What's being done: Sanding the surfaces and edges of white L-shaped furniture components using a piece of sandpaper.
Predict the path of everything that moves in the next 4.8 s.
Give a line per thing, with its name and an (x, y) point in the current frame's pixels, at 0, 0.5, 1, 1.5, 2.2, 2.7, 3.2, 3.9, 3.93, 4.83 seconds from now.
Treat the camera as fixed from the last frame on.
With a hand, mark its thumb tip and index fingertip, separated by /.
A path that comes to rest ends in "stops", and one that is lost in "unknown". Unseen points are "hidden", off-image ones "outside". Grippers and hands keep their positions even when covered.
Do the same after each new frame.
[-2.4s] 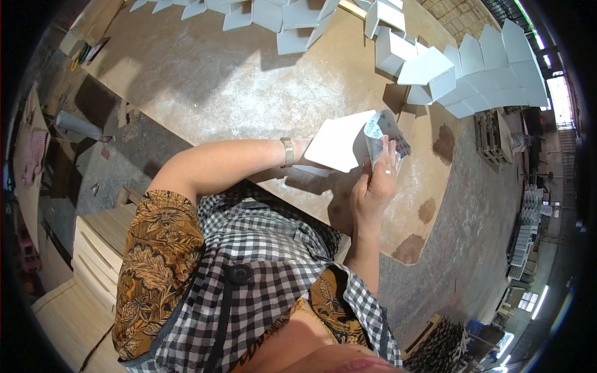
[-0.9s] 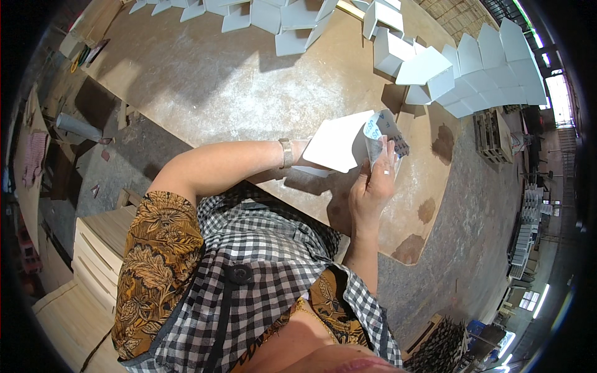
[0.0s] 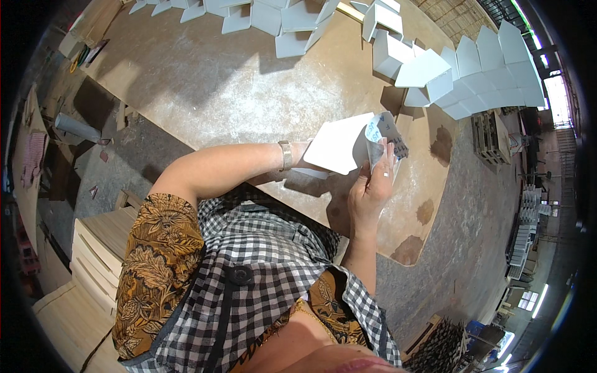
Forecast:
left hand: (348, 164)/(362, 135) (349, 166)/(363, 136) (348, 166)/(360, 138) (348, 167)/(364, 136) (332, 168)/(346, 144) unknown
right hand: (373, 166)/(381, 144) (369, 178)/(383, 144) (373, 171)/(381, 145) stops

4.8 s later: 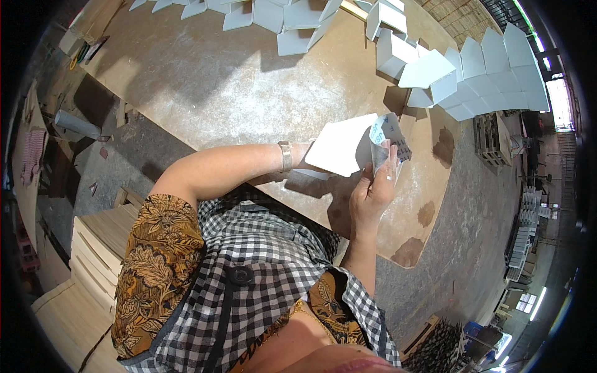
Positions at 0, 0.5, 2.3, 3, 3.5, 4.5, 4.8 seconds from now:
white house-shaped wooden component: (340, 146) (341, 147) hidden (353, 145) (355, 144) (343, 126) (341, 126)
gray and blue sandpaper sheet: (389, 140) (389, 140) (340, 122) (317, 170) (398, 140) (348, 119) (368, 105)
left hand: (332, 165)/(346, 147) (355, 154)/(372, 132) unknown

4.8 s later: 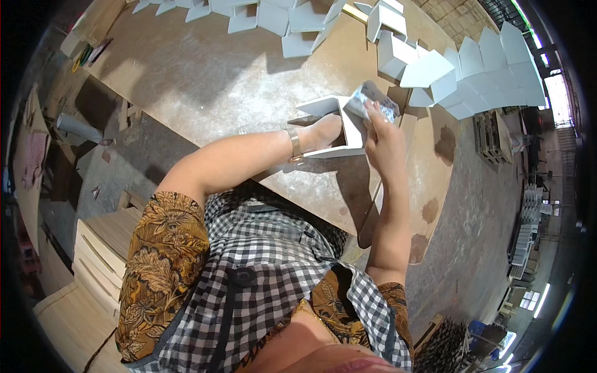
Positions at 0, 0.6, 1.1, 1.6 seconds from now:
gray and blue sandpaper sheet: (371, 105) (357, 134) (371, 102) (352, 114)
left hand: (356, 120)/(369, 120) (352, 120)/(364, 120) (357, 128)/(368, 123) (356, 133)/(366, 130)
right hand: (370, 127)/(363, 104) (356, 164)/(349, 139) (355, 116)/(359, 101) (345, 144)/(343, 120)

